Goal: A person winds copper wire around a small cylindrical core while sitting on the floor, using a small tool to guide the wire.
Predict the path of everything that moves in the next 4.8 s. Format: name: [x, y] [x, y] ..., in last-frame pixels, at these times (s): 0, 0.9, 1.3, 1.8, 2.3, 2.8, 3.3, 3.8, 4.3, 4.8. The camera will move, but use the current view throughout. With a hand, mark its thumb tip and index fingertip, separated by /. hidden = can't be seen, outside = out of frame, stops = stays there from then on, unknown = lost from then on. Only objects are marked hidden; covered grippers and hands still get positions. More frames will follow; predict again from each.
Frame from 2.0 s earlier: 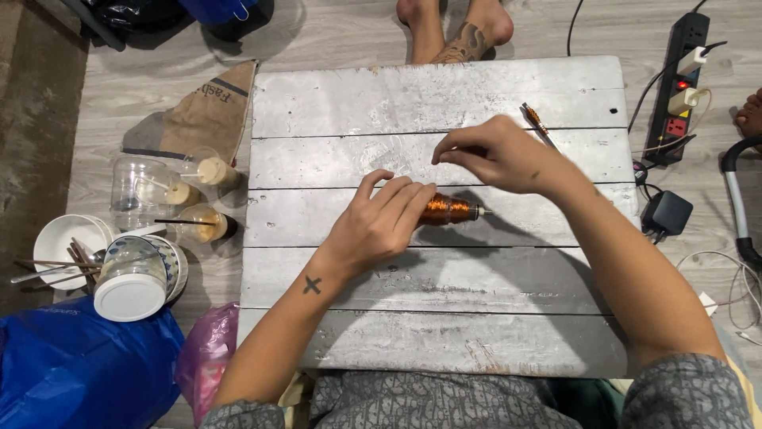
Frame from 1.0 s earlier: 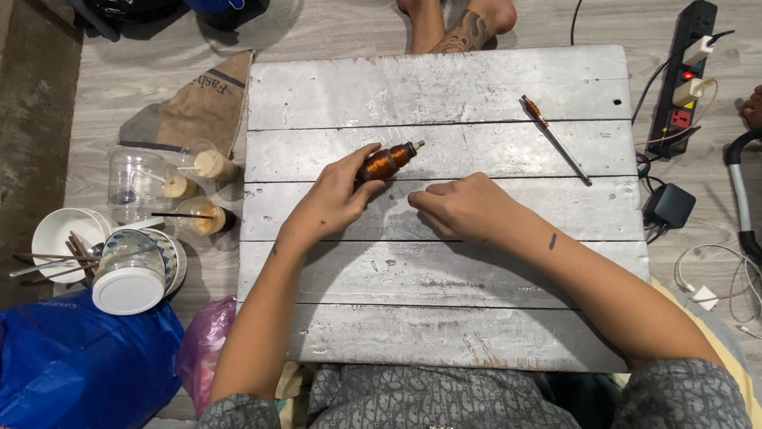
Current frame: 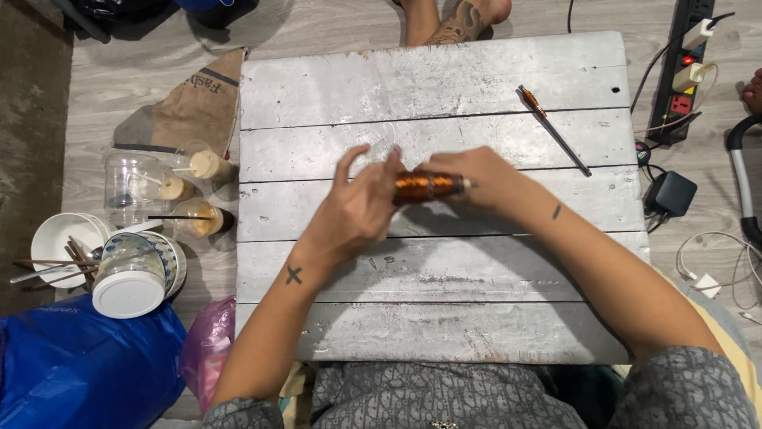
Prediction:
large copper-wound core: [420, 186] [397, 162] [443, 208] [420, 182] [428, 190] [440, 203] [403, 165] [425, 194] [420, 188] [437, 212]
thin metal rod with copper wire at one end: [554, 131] [444, 189] [443, 224] [442, 272] [473, 114] [469, 159] [464, 206] [478, 182] [471, 197] [493, 239]
left hand: [399, 184]/[399, 143] [376, 171]/[371, 123] [411, 202]/[440, 191] [391, 188]/[417, 160] [401, 197]/[424, 185] [411, 197]/[436, 191] [381, 176]/[389, 158] [401, 196]/[403, 195] [385, 186]/[412, 151] [419, 212]/[424, 206]
right hand: [426, 186]/[423, 180] [412, 231]/[405, 237] [450, 131]/[437, 136] [433, 236]/[436, 249] [436, 187]/[430, 185] [459, 143]/[446, 153] [427, 251]/[424, 255] [438, 180]/[409, 178] [440, 197]/[422, 186] [460, 139]/[446, 148]

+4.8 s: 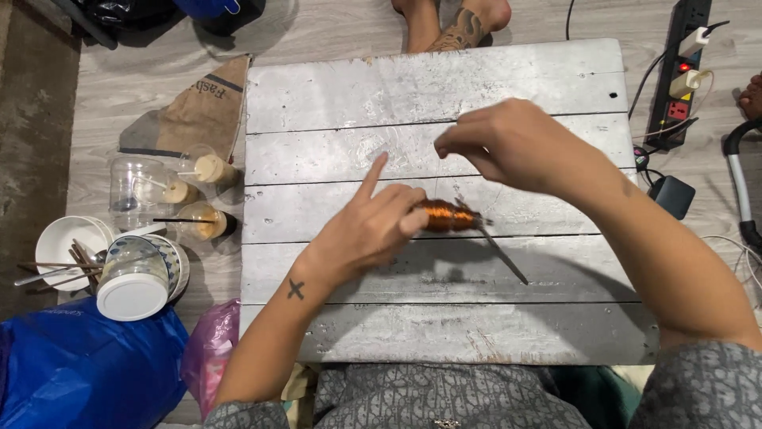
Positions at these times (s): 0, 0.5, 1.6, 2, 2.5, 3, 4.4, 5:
large copper-wound core: [437, 216] [411, 184] [434, 207] [424, 196] [398, 171] [420, 203] [422, 184] [432, 193]
thin metal rod with copper wire at one end: [492, 242] [438, 271] [452, 247] [458, 237] [430, 207] [452, 153] [418, 227] [437, 226]
left hand: [419, 215]/[424, 209] [393, 184]/[395, 181] [409, 207]/[412, 206] [405, 193]/[407, 194] [375, 174]/[376, 176] [389, 200]/[390, 212] [400, 185]/[396, 186] [409, 188]/[412, 189]
right hand: [459, 143]/[445, 153] [435, 246]/[425, 251] [448, 179]/[429, 179] [463, 193]/[436, 187] [433, 287]/[439, 294] [439, 217]/[444, 223] [442, 163]/[426, 162] [452, 144]/[438, 147]

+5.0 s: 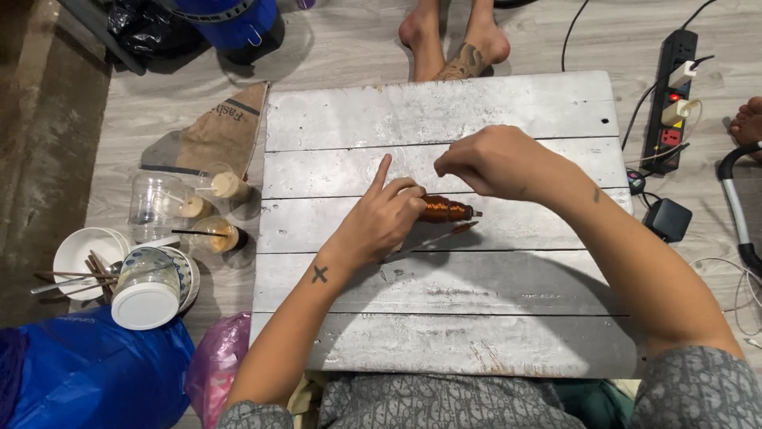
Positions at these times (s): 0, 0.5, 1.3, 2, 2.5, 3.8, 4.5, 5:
large copper-wound core: [437, 210] [416, 191] [349, 152] [327, 145] [303, 139] [316, 137] [388, 171] [404, 192]
left hand: [416, 205]/[418, 206] [405, 204]/[417, 168] [365, 167]/[351, 142] [343, 156]/[328, 136] [320, 149]/[301, 130] [330, 151]/[326, 135] [394, 191]/[383, 165] [390, 210]/[395, 171]
right hand: [455, 164]/[442, 167] [444, 182]/[428, 183] [440, 166]/[430, 178] [439, 164]/[432, 168] [440, 163]/[431, 164] [439, 168]/[433, 169] [421, 198]/[421, 198] [421, 196]/[416, 197]

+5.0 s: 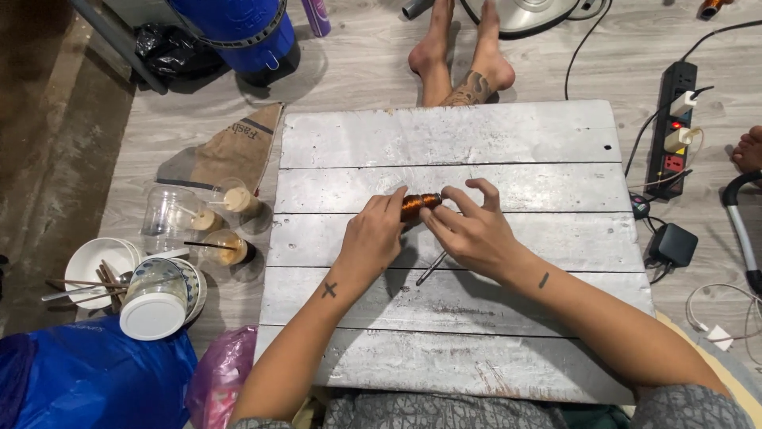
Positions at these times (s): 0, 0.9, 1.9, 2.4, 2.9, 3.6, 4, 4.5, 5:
large copper-wound core: [411, 207] [423, 232] [390, 186] [402, 191] [410, 197] stops
left hand: [396, 225]/[403, 186] [403, 227]/[432, 208] [393, 201]/[401, 182] [405, 207]/[413, 188] [410, 215]/[418, 197] [413, 217]/[421, 203] [414, 219]/[421, 205] [416, 222]/[421, 206] [411, 218]/[420, 205]
right hand: [428, 211]/[423, 212] [436, 208]/[428, 207] [442, 198]/[438, 196] [429, 217]/[430, 215] [432, 204]/[432, 198] [437, 200]/[440, 211] [444, 207]/[438, 208] [439, 216]/[438, 211] [440, 211]/[446, 214]

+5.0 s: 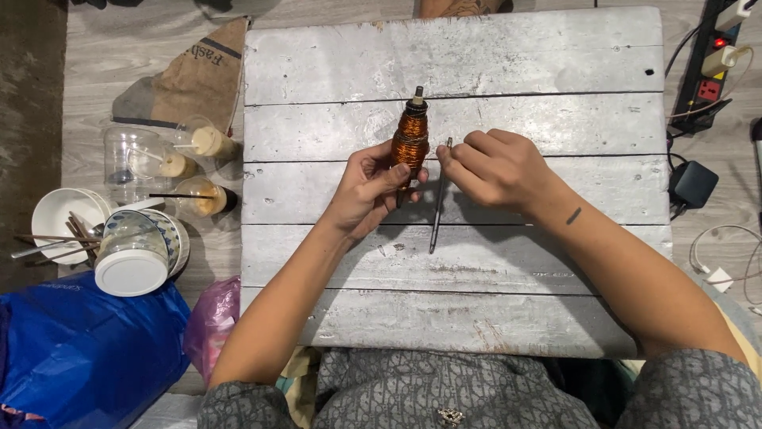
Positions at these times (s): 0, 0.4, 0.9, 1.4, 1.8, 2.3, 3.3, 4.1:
left hand: [409, 164]/[419, 145] [415, 168]/[420, 141] [419, 176]/[421, 143] [411, 169]/[420, 145] [413, 170]/[420, 146] [413, 167]/[422, 145] [414, 166]/[415, 131] [405, 160]/[409, 132]
right hand: [444, 152]/[451, 155] [460, 145]/[451, 159] [449, 163]/[449, 166] [445, 166]/[448, 165] [447, 161]/[450, 152] [449, 163]/[445, 167] [445, 156]/[445, 159] [452, 151]/[453, 142]

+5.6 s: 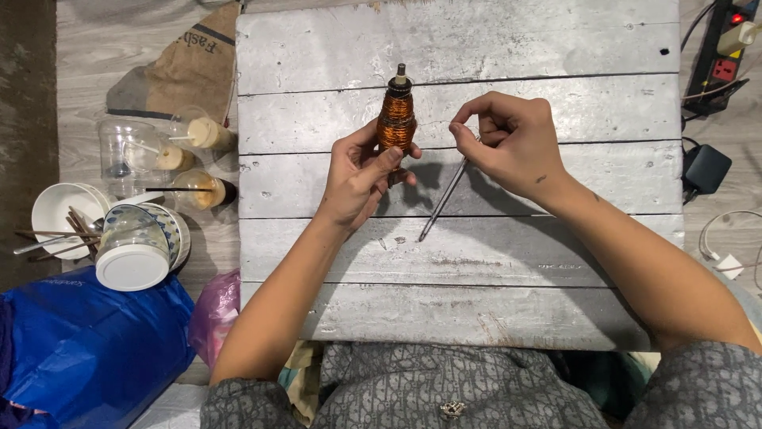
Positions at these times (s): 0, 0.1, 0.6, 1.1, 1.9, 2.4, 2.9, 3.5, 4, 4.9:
large copper-wound core: [396, 120] [400, 121] [406, 127] [411, 132] [415, 134] [408, 126] [414, 129] [412, 133] [412, 144] [406, 147]
left hand: [400, 145]/[407, 117] [402, 148]/[407, 118] [411, 152]/[414, 113] [415, 157]/[417, 116] [416, 160]/[419, 125] [413, 158]/[418, 122] [418, 162]/[422, 123] [424, 160]/[426, 135] [427, 169]/[429, 133] [427, 170]/[429, 139]
right hand: [456, 128]/[456, 125] [456, 126]/[458, 123] [457, 144]/[444, 135] [454, 149]/[445, 144] [445, 152]/[441, 155] [432, 164]/[444, 140] [437, 152]/[444, 148] [441, 159]/[441, 153] [443, 172]/[442, 163] [450, 168]/[447, 160]

